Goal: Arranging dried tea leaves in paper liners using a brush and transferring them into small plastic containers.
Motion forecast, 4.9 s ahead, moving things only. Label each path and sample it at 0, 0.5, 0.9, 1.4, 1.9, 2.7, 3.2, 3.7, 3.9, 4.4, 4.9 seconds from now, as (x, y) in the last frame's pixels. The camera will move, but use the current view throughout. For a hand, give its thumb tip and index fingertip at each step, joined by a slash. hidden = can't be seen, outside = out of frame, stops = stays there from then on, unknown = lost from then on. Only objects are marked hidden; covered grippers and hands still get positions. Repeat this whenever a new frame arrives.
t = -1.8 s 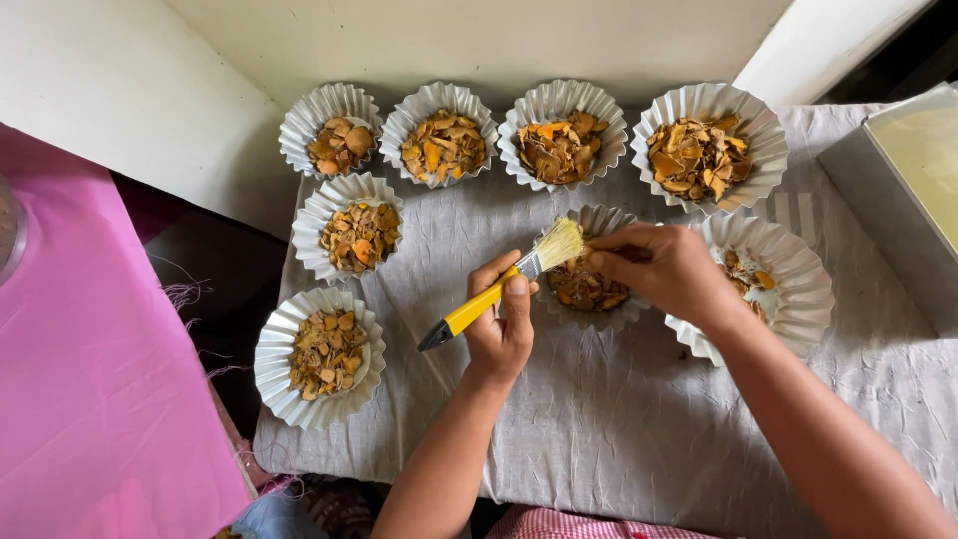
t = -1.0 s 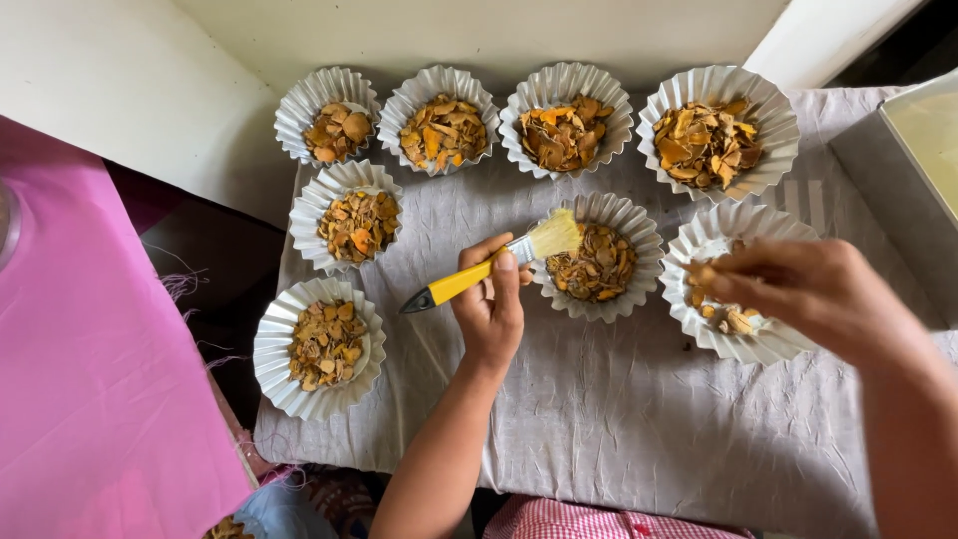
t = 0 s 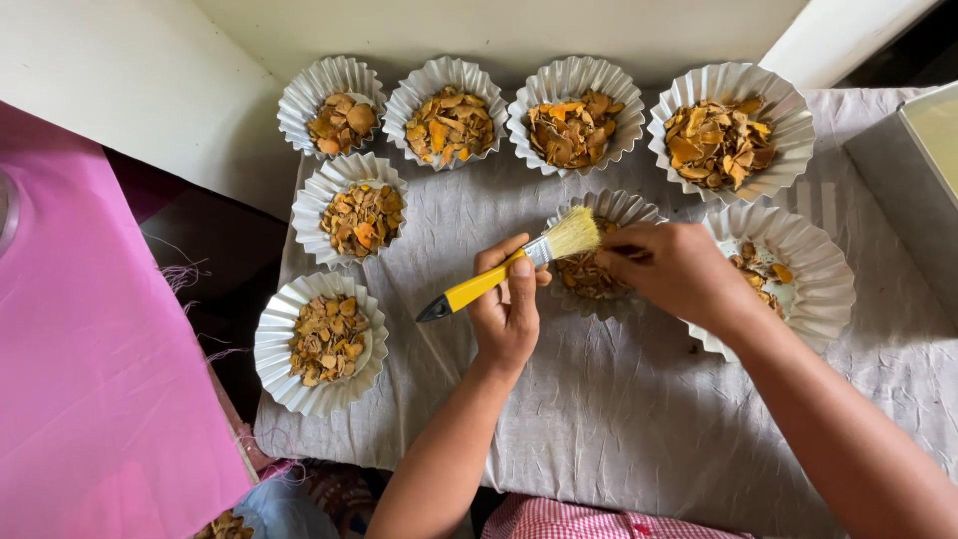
yellow-handled brush: (509, 266) (543, 293) (523, 273) (510, 269) (514, 267) (499, 269) (508, 268) (504, 269) (505, 270) (537, 280) (547, 275)
left hand: (525, 266)/(523, 239) (561, 288)/(557, 262) (541, 273)/(536, 245) (527, 267)/(522, 238) (530, 266)/(526, 237) (515, 268)/(515, 246) (522, 267)/(522, 244) (520, 267)/(516, 240) (521, 271)/(519, 244) (552, 278)/(549, 255) (570, 280)/(569, 255)
right hand: (601, 263)/(603, 249) (636, 234)/(623, 223) (752, 287)/(736, 267) (607, 268)/(615, 256) (604, 261)/(603, 248) (699, 245)/(681, 236) (681, 280)/(681, 235) (593, 260)/(595, 258) (611, 258)/(606, 244) (625, 251)/(621, 240) (751, 296)/(741, 276)

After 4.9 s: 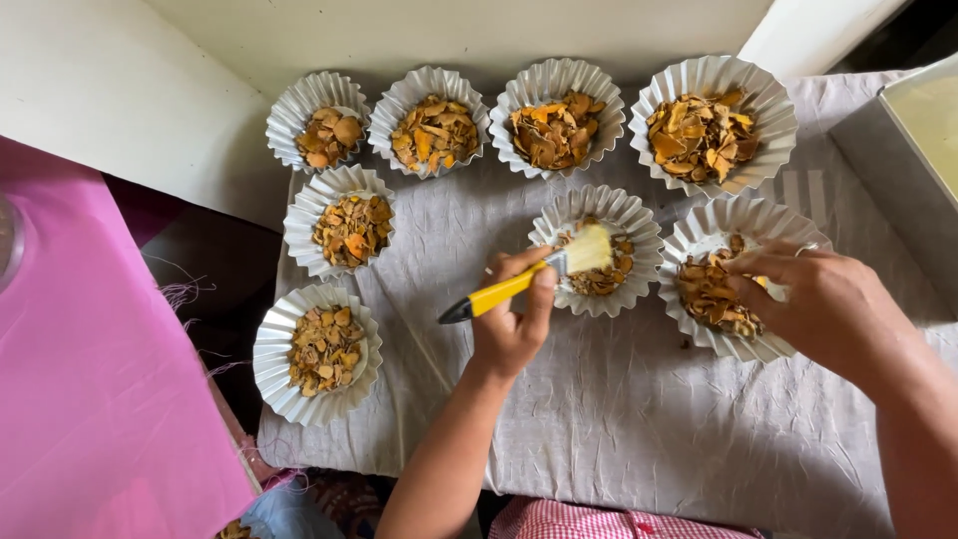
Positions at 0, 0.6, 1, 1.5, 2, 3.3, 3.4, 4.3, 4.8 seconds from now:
yellow-handled brush: (527, 275) (599, 250) (565, 262) (501, 242) (495, 254) (497, 245) (495, 245) (501, 258) (503, 267)
left hand: (549, 279)/(548, 255) (617, 256)/(614, 244) (584, 266)/(586, 253) (517, 238)/(517, 213) (513, 252)/(509, 224) (510, 244)/(507, 217) (507, 242)/(506, 215) (518, 258)/(519, 229) (514, 261)/(525, 241)
right hand: (735, 286)/(725, 266) (649, 306)/(641, 283) (645, 305)/(643, 288) (571, 276)/(581, 239) (588, 241)/(583, 222) (591, 280)/(585, 240) (580, 266)/(576, 232) (600, 249)/(592, 228) (623, 248)/(617, 237)

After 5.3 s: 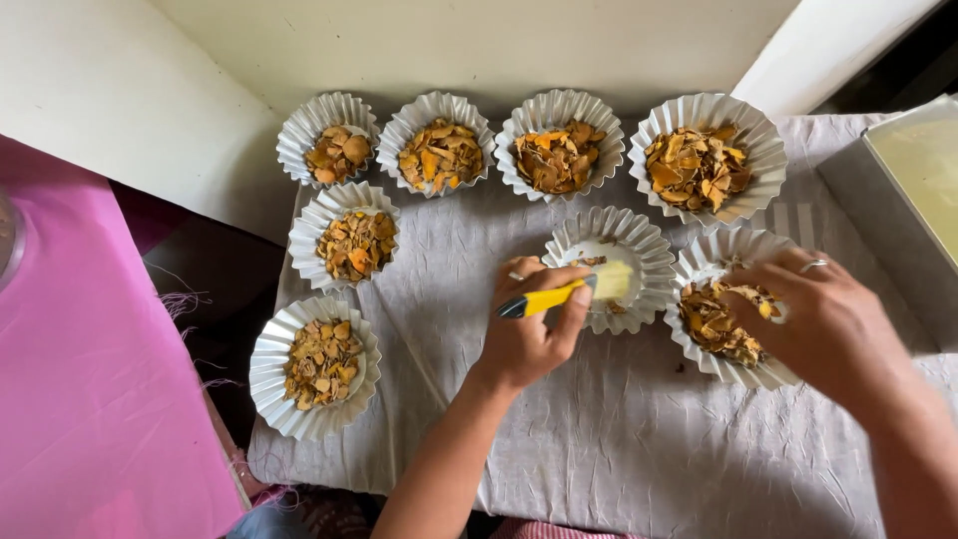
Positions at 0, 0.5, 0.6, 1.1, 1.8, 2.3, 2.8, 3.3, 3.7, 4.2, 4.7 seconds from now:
yellow-handled brush: (566, 292) (576, 267) (569, 252) (581, 246) (503, 257) (501, 257) (488, 262) (509, 277) (515, 276) (574, 264) (553, 256)
left hand: (583, 294)/(585, 275) (595, 284)/(580, 306) (586, 267)/(571, 284) (603, 248)/(597, 238) (509, 255)/(517, 236) (498, 254)/(510, 237) (490, 260)/(500, 240) (516, 275)/(530, 256) (529, 275)/(540, 257) (593, 271)/(587, 272) (571, 259)/(569, 246)
right hand: (724, 305)/(720, 281) (641, 338)/(635, 316) (641, 338)/(636, 319) (636, 336)/(638, 324) (595, 286)/(600, 242) (564, 285)/(572, 259) (576, 275)/(571, 262) (611, 249)/(606, 235) (733, 305)/(718, 278) (636, 338)/(636, 312) (632, 337)/(630, 304)

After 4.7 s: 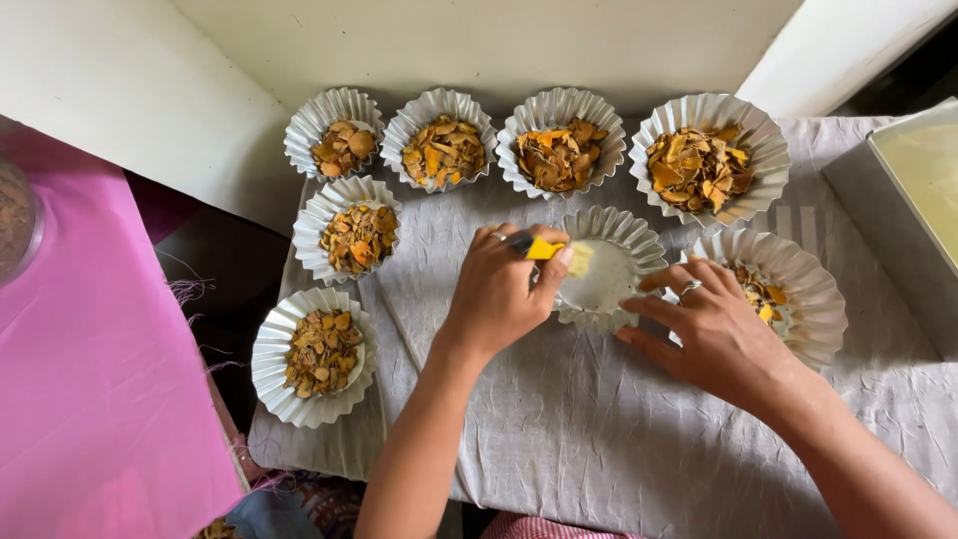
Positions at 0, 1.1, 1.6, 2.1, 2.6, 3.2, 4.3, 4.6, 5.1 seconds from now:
yellow-handled brush: (548, 252) (478, 258) (486, 272) (488, 268) (483, 268) (441, 280) (406, 466) (483, 411) (455, 320)
fluted silver liner cup: (603, 268) (603, 268) (603, 268) (603, 268) (597, 261) (918, 374) outside stops
fluted silver liner cup with dried leaves: (314, 356) (314, 356) (314, 356) (314, 356) (314, 356) (314, 356) (365, 388) (448, 336) (457, 251)
left hand: (565, 254)/(565, 242) (483, 253)/(496, 237) (492, 271)/(507, 250) (496, 267)/(510, 250) (486, 266)/(498, 247) (452, 277)/(458, 253) (423, 450)/(412, 426) (490, 389)/(494, 385) (489, 315)/(476, 281)
right hand: (625, 334)/(625, 302) (554, 278)/(555, 272) (593, 249)/(590, 241) (716, 295)/(723, 276) (575, 342)/(579, 312) (872, 453)/(866, 409) (696, 417)/(700, 400) (700, 404)/(706, 386) (699, 398)/(708, 372)

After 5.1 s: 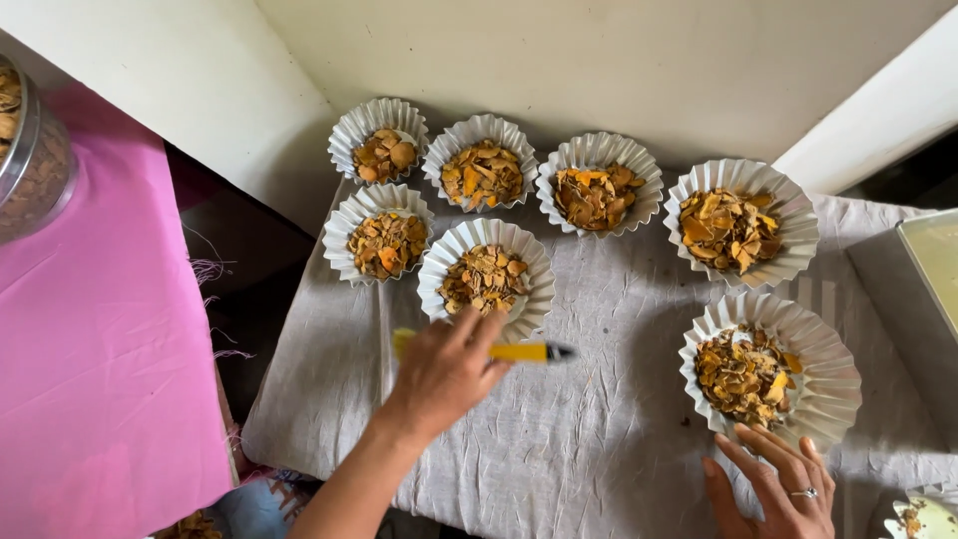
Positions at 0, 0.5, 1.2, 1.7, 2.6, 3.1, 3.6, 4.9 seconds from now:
yellow-handled brush: (482, 350) (450, 228) (437, 234) stops
large fluted silver liner cup with dried leaves: (769, 373) (748, 382) (644, 327) (623, 327) (620, 315) stops
small clear plastic bag: hidden hidden outside outside outside hidden hidden (740, 421)
left hand: (509, 348)/(502, 313) (455, 248)/(448, 223) (596, 400)/(601, 362) (602, 403)/(606, 370) (609, 397)/(610, 361) (620, 395)/(617, 364) (671, 416)/(688, 386) (718, 439)/(722, 396)
right hand: (708, 463)/(721, 439) (712, 464)/(706, 435) (759, 424)/(780, 382) outside/(848, 490) outside unknown

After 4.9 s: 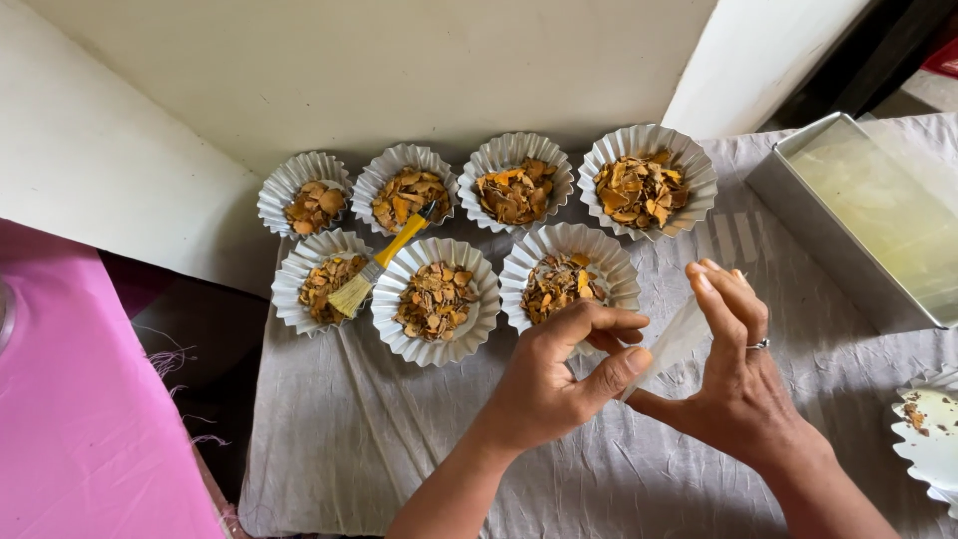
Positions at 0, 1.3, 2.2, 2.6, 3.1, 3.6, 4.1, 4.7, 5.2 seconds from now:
small clear plastic bag: (669, 347) (681, 370) (656, 283) (666, 285) (664, 280) (650, 286) (654, 288) (640, 284) (670, 280)
left hand: (644, 365)/(645, 329) (642, 421)/(608, 392) (549, 320)/(564, 278) (541, 301)/(565, 287) (567, 303)/(582, 255) (591, 295)/(582, 252) (583, 293)/(599, 231) (583, 257)/(620, 218) (576, 278)/(585, 242)
right hand: (627, 388)/(701, 287) (631, 420)/(636, 336) (622, 344)/(647, 257) (618, 332)/(641, 250) (610, 332)/(636, 246) (592, 332)/(622, 249) (590, 336)/(617, 251) (590, 323)/(636, 240) (630, 329)/(714, 242)

